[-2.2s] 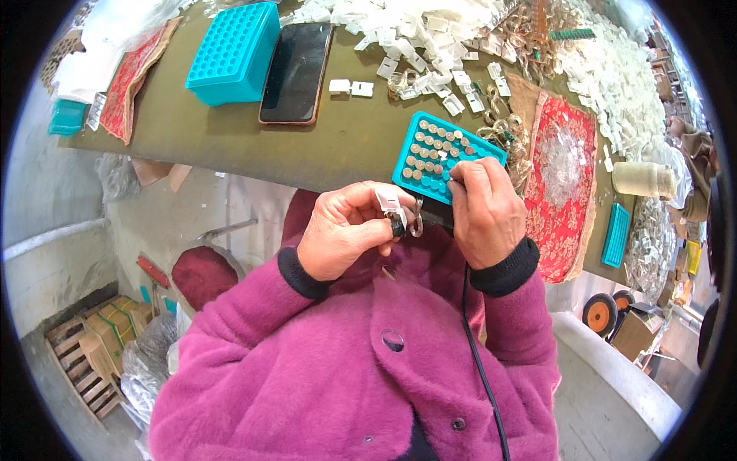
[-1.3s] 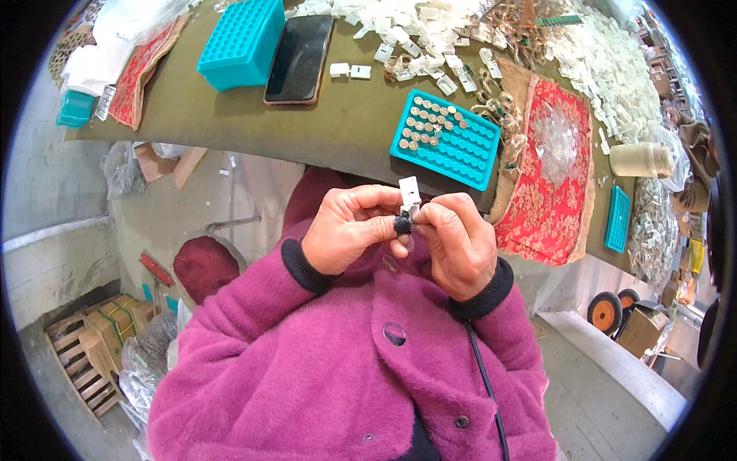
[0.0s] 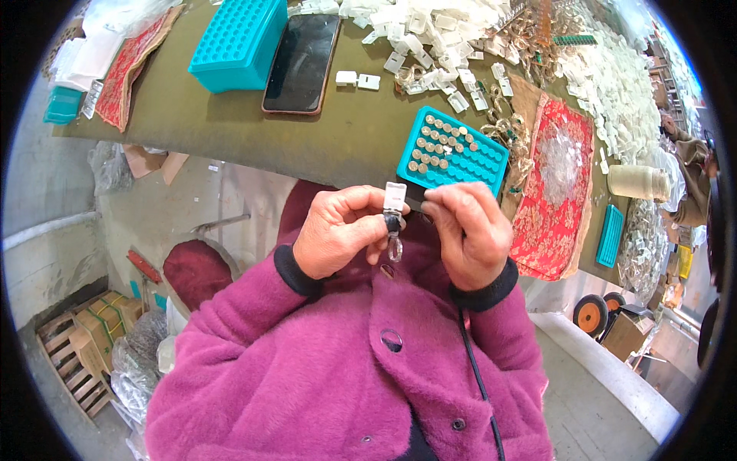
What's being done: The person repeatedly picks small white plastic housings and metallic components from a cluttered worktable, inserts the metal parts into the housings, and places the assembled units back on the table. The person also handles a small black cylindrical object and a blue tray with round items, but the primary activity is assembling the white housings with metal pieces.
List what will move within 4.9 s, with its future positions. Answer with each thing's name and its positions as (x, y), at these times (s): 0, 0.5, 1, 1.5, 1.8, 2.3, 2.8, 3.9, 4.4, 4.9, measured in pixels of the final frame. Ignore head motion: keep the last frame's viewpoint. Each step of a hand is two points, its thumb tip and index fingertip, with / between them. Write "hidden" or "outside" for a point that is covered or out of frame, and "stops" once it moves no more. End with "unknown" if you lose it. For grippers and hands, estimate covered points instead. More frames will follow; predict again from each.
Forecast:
white plastic battery housing: (394, 201) (388, 186) (405, 217) (401, 218) (404, 238) (425, 255) (434, 263) (408, 223) (415, 232) (406, 238)
coiled LED wire with small circuit board: (395, 247) (401, 230) (407, 249) (412, 267) (411, 288) (431, 269) hidden (417, 255) (395, 270) (379, 280)
left hand: (388, 222)/(403, 212) (386, 214)/(399, 187) (389, 234)/(402, 212) (399, 244)/(411, 229) (404, 263)/(418, 232) (406, 252)/(434, 237) (420, 264)/(443, 251) (399, 229)/(401, 203) (399, 235)/(410, 211) (391, 234)/(405, 218)
right hand: (429, 208)/(433, 194) (435, 188)/(437, 182) (415, 226)/(414, 238) (431, 235)/(434, 224) (420, 251)/(400, 258) (443, 253)/(425, 269) (441, 269)/(437, 275) (554, 222)/(557, 217) (433, 238)/(442, 227) (424, 245)/(428, 236)

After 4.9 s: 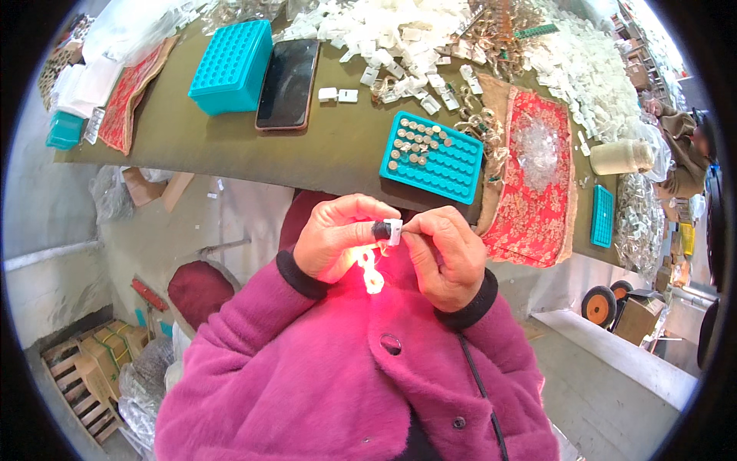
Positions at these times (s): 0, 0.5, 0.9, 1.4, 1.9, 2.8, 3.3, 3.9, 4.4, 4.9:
white plastic battery housing: (393, 232) (387, 240) (392, 238) (396, 182) hidden hidden hidden hidden hidden hidden
coiled LED wire with small circuit board: (371, 273) (361, 280) (364, 280) (384, 232) hidden hidden hidden hidden hidden hidden
coiled LED wire with small circuit board: hidden hidden hidden hidden hidden (390, 194) (396, 201) (368, 228) (376, 236) (375, 236)
left hand: (378, 229)/(390, 214) (375, 236)/(385, 226) (379, 237)/(390, 225) (385, 179)/(399, 164) (370, 89)/(380, 69) (359, 207)/(367, 180) (355, 220)/(346, 195) (346, 228)/(360, 218) (352, 237)/(361, 227) (359, 238)/(369, 229)
right hand: (410, 236)/(412, 226) (399, 244)/(404, 238) (404, 240)/(404, 238) (462, 220)/(462, 214) (489, 214)/(492, 206) (398, 202)/(394, 178) (405, 214)/(412, 178) (375, 236)/(378, 222) (385, 240)/(386, 232) (382, 241)/(381, 223)

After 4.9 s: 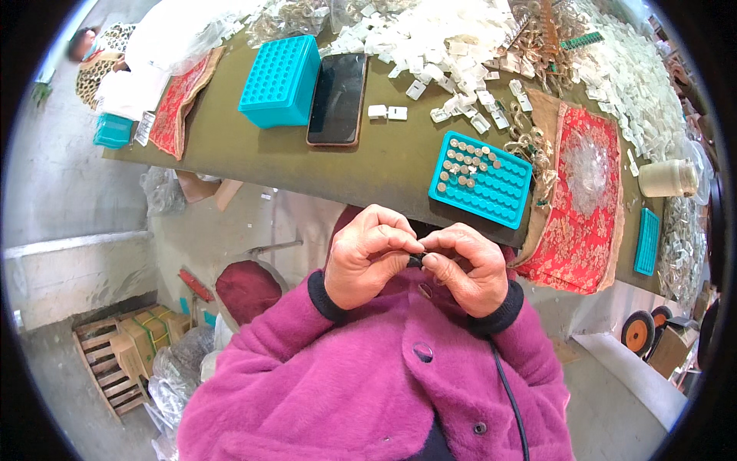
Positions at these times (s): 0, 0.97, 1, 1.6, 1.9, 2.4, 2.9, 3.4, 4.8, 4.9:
coiled LED wire with small circuit board: (420, 256) (468, 233) (466, 233) (442, 253) (439, 258) (444, 252) (468, 257) (461, 245) (449, 255) (451, 249)
white plastic battery housing: hidden (403, 139) (404, 156) (423, 250) (419, 255) (418, 245) (424, 253) (414, 231) (438, 226) (437, 227)
left hand: (405, 256)/(415, 249) (384, 139)/(404, 121) (395, 162)/(409, 142) (424, 265)/(429, 237) (422, 270)/(430, 241) (421, 260)/(427, 231) (428, 263)/(434, 237) (412, 235)/(424, 222) (435, 255)/(448, 227) (435, 254)/(447, 227)
right hand: (427, 261)/(427, 244) (470, 244)/(476, 234) (470, 244)/(475, 234) (443, 260)/(449, 250) (443, 266)/(447, 257) (450, 258)/(457, 248) (448, 256)/(455, 250) (454, 252)/(461, 237) (453, 249)/(457, 232) (461, 249)/(465, 239)

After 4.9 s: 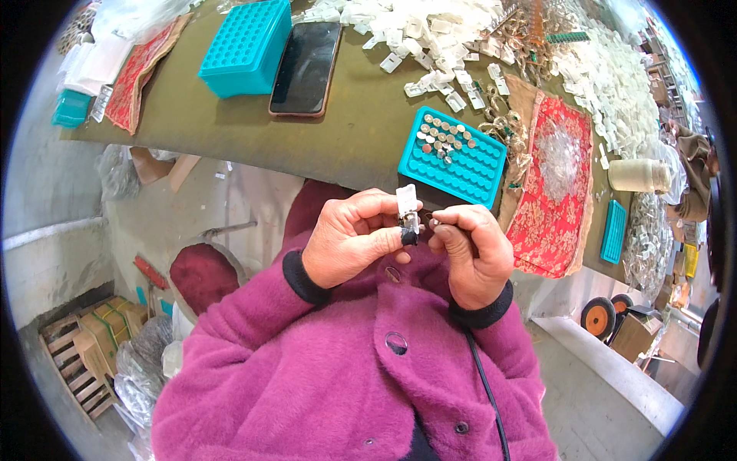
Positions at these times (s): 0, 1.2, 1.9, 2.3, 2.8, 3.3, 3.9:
coiled LED wire with small circuit board: (421, 228) (421, 224) (419, 245) (418, 257) (420, 283) (456, 283) hidden
white plastic battery housing: (408, 205) (403, 193) (414, 218) (406, 220) (410, 239) (429, 256) (433, 258)
left hand: (405, 234)/(418, 205) (389, 205)/(412, 193) (402, 239)/(416, 216) (402, 242)/(419, 228) (405, 260)/(422, 228) (410, 255)/(430, 241) (417, 260)/(438, 247)
right hand: (433, 228)/(438, 218) (453, 167)/(459, 162) (421, 229)/(424, 245) (438, 231)/(441, 225) (422, 251)/(411, 251) (445, 247)/(432, 258) (436, 262)/(437, 271)

